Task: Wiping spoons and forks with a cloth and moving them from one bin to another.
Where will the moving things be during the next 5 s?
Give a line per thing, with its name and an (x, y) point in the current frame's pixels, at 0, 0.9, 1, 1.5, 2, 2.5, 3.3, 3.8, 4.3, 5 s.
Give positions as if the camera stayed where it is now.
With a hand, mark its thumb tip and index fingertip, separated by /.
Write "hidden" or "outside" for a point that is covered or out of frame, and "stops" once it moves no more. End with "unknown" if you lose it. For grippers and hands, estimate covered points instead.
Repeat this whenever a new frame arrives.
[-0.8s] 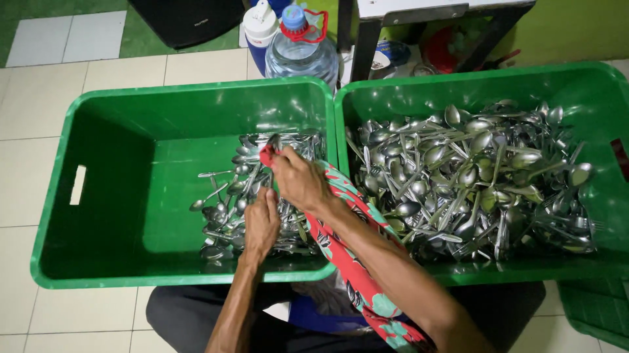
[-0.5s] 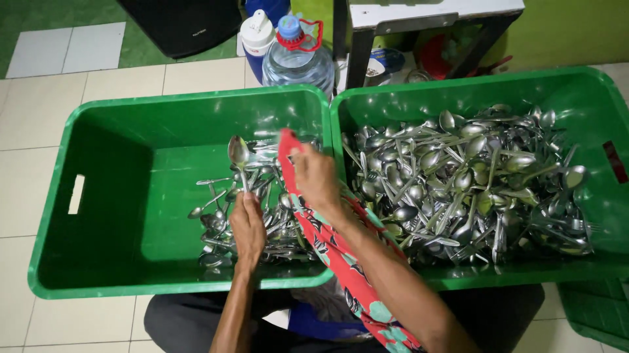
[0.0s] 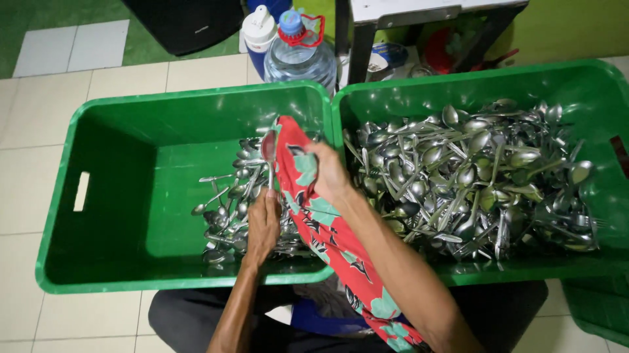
red floral cloth: (339, 240) (337, 258) (338, 257) (331, 249) (330, 256) (339, 263) (327, 258) (328, 261) (330, 258) (334, 259)
small bunch of metal spoons: (270, 165) (272, 159) (282, 157) (284, 146) (257, 177) (247, 191) (255, 184) (244, 185) (241, 183) (284, 177)
left hand: (269, 193)/(279, 207) (282, 196)/(292, 208) (288, 196)/(293, 203) (278, 194)/(276, 210) (239, 158)/(262, 161) (225, 168)/(241, 174) (236, 158)/(251, 170) (210, 161)/(223, 157) (203, 171)/(224, 157) (276, 169)/(282, 159)
right hand: (310, 148)/(303, 141) (273, 162)/(273, 168) (270, 161)/(279, 161) (284, 150)/(284, 159) (264, 194)/(271, 211) (268, 211)/(276, 210) (264, 199)/(272, 215) (258, 202)/(276, 218) (274, 202)/(270, 204) (287, 160)/(291, 157)

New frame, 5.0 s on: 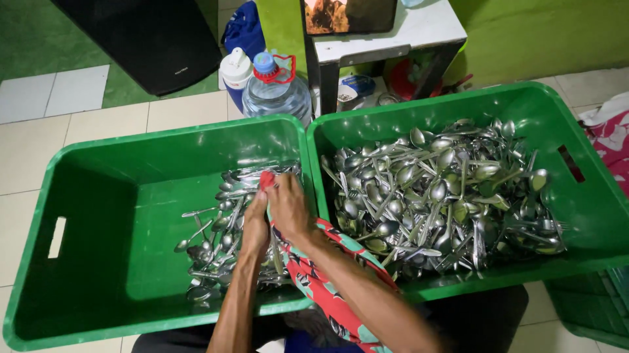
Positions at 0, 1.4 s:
red floral cloth: (322, 282) (321, 268)
small bunch of metal spoons: (270, 204) (258, 192)
left hand: (262, 197)/(267, 187) (258, 203)/(274, 226)
right hand: (272, 188)/(275, 185) (299, 174)/(294, 193)

